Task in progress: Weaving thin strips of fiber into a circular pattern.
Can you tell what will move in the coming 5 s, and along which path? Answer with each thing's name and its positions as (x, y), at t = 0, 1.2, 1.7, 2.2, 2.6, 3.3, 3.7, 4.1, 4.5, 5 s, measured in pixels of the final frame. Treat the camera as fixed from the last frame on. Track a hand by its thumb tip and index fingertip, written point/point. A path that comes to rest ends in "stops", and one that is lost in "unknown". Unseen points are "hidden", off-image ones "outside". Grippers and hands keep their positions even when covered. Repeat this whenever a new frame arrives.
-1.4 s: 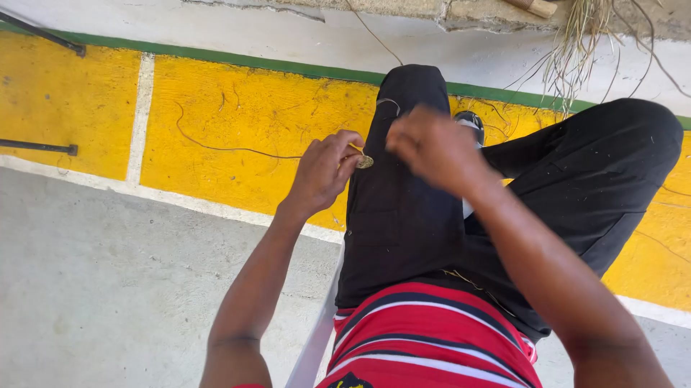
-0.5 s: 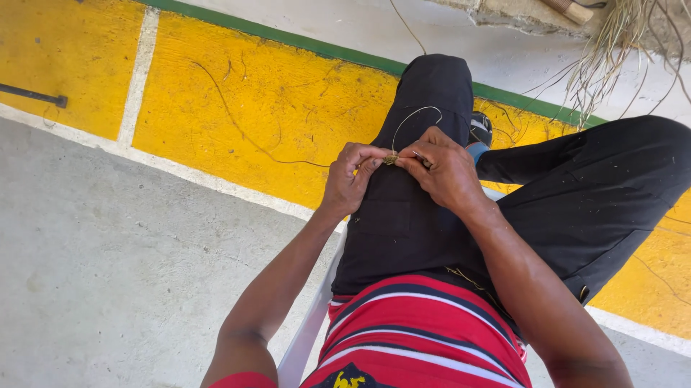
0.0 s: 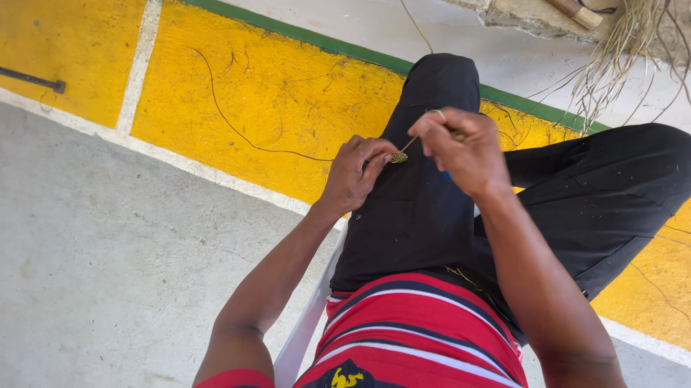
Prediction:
awl with wooden handle: (456, 135) (424, 160) (420, 167) (425, 167) (426, 168) (428, 167) (418, 144) (456, 178) (448, 173) (445, 170)
right hand: (419, 129)/(414, 135) (397, 158)/(397, 152) (397, 165)/(396, 156) (399, 167)/(398, 159) (399, 165)/(400, 156) (406, 165)/(407, 156) (400, 160)/(397, 157) (422, 189)/(419, 186) (413, 177)/(413, 168) (411, 173)/(412, 166)

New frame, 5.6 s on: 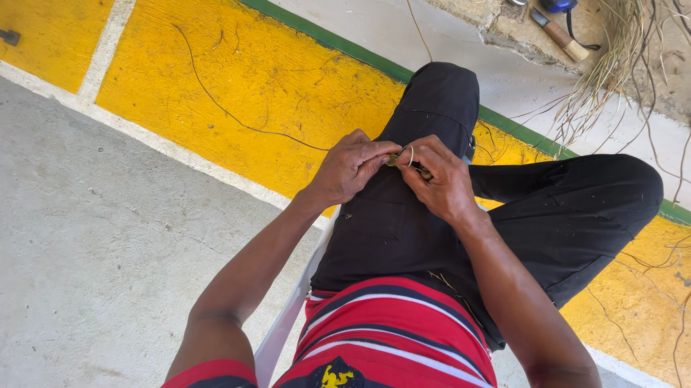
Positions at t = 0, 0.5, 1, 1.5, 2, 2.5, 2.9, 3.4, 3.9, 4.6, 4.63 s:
small round woven fiber disc with trailing strands: (392, 160) (398, 166) (398, 165) (397, 158) (396, 156) (402, 162) (391, 153) (415, 148) (413, 146) (405, 147) (406, 148)
awl with wooden handle: (424, 172) (419, 143) (404, 139) (421, 159) (412, 131) (390, 109) (449, 116) (457, 155) (453, 157) (442, 168) (440, 169)
left hand: (387, 163)/(398, 147) (386, 172)/(402, 164) (387, 170)/(391, 161) (386, 159)/(391, 152) (386, 157)/(390, 152) (385, 164)/(394, 159) (386, 146)/(385, 129) (391, 119)/(384, 111) (417, 155)/(418, 149) (406, 154)/(409, 146) (407, 155)/(410, 147)
right hand: (402, 167)/(403, 159) (401, 153)/(395, 147) (396, 158)/(401, 156) (401, 164)/(402, 150) (399, 134)/(405, 141) (391, 103)/(399, 102) (425, 114)/(437, 125) (427, 147)/(424, 148) (429, 147)/(424, 149) (433, 175)/(447, 147) (431, 176)/(442, 150)

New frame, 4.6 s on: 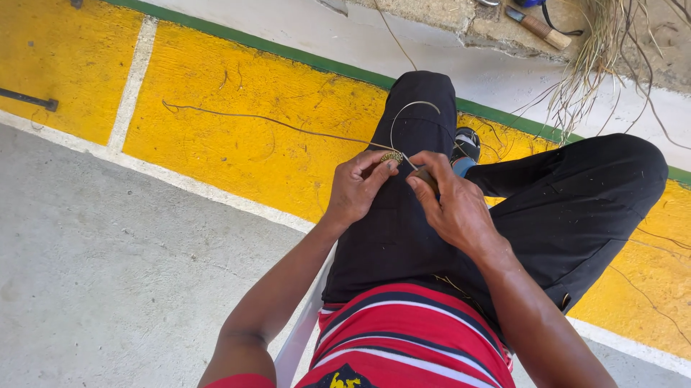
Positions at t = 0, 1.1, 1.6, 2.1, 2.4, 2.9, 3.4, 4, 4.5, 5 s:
small round woven fiber disc with trailing strands: (392, 157) (398, 161) (401, 161) (401, 168) (400, 161) (407, 164) (410, 166) (409, 167) (409, 167) (409, 177)
awl with wooden handle: (422, 174) (422, 183) (426, 184) (423, 186) (457, 164) (453, 183) (470, 169) (458, 172) (455, 173) (449, 165)
left hand: (393, 165)/(396, 156) (400, 170)/(403, 158) (404, 169)/(407, 158) (401, 177)/(405, 166) (401, 168)/(404, 161) (408, 170)/(415, 156) (411, 172)/(418, 160) (410, 171)/(413, 167) (410, 172)/(413, 168) (404, 182)/(413, 176)
right hand: (414, 181)/(422, 155) (411, 189)/(411, 163) (411, 189)/(414, 162) (416, 190)/(419, 171) (444, 167)/(447, 159) (460, 155)/(448, 153) (434, 160)/(437, 154) (427, 162)/(430, 155) (424, 164)/(427, 155) (423, 164)/(416, 154)

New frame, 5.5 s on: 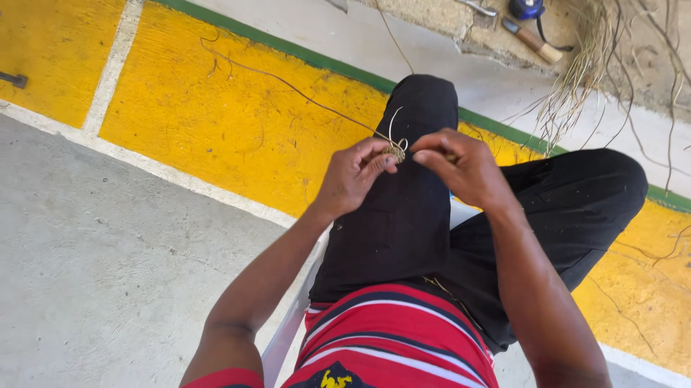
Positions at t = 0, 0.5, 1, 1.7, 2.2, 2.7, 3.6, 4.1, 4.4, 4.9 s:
small round woven fiber disc with trailing strands: (394, 154) (383, 164) (380, 162) (381, 164) (384, 165) (393, 169) (382, 164) (380, 165) (379, 165) (385, 165)
awl with wooden handle: (450, 157) (415, 174) (411, 165) (411, 162) (407, 169) (401, 146) (433, 182) (422, 176) (418, 176) (432, 152)
left hand: (392, 157)/(393, 153) (370, 161)/(365, 153) (378, 154)/(361, 151) (373, 164)/(379, 158) (376, 167)/(381, 157) (382, 169)/(390, 162) (372, 161)/(381, 154) (374, 160)/(383, 152) (375, 158)/(385, 153) (378, 166)/(390, 155)
right hand: (424, 152)/(422, 146) (395, 165)/(396, 157) (389, 166)/(393, 157) (393, 165)/(397, 158) (397, 164)/(392, 157) (384, 148)/(387, 147) (403, 185)/(401, 177) (396, 171)/(397, 163) (392, 171)/(393, 165) (402, 161)/(398, 155)

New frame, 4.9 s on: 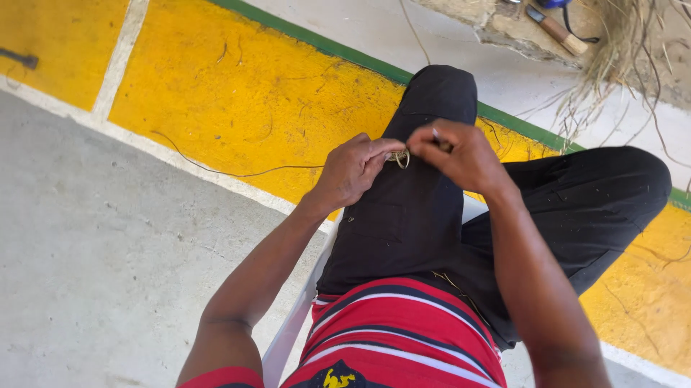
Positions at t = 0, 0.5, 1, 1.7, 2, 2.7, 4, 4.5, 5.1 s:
awl with wooden handle: (443, 143) (443, 103) (418, 157) (422, 140) (418, 136) (454, 184) (434, 166) (433, 162) (419, 130)
left hand: (386, 157)/(400, 146) (382, 158)/(399, 148) (380, 152)/(386, 147) (383, 152)/(390, 146) (392, 157)/(396, 151) (395, 157)/(402, 151) (388, 150)/(402, 142) (393, 154)/(403, 145) (393, 165)/(404, 156)
right hand: (411, 153)/(408, 145) (412, 113)/(411, 111) (398, 160)/(399, 152) (405, 136)/(409, 135) (402, 135)/(414, 144) (422, 190)/(415, 185) (406, 165)/(408, 157) (404, 160)/(409, 151) (402, 150)/(394, 147)

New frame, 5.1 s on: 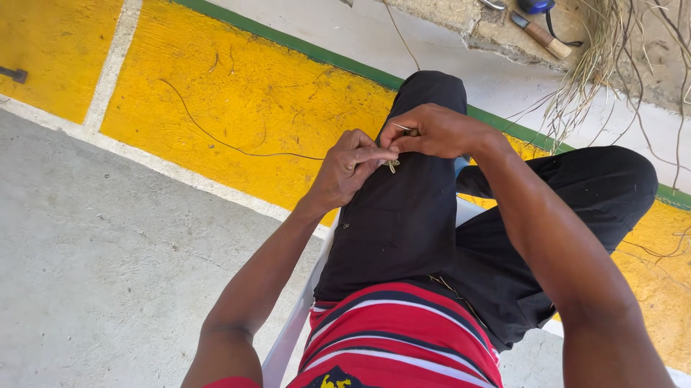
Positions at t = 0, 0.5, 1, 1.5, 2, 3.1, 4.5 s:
small round woven fiber disc with trailing strands: (391, 162) (392, 162) (385, 161) (379, 160) (383, 157) (388, 157) (421, 172)
awl with wooden handle: (409, 130) (407, 131) (445, 91) (410, 157) (419, 156) (435, 148) (448, 204)
left hand: (385, 165)/(396, 156) (386, 169)/(395, 158) (386, 167)/(396, 159) (376, 155)/(385, 142) (377, 152)/(381, 144) (380, 150)/(382, 145) (425, 180)/(429, 170)
right hand: (393, 150)/(385, 147) (390, 154)/(383, 150) (423, 91)/(421, 93) (388, 163)/(392, 155) (396, 159)/(397, 152) (410, 139)/(417, 150) (438, 207)/(445, 183)

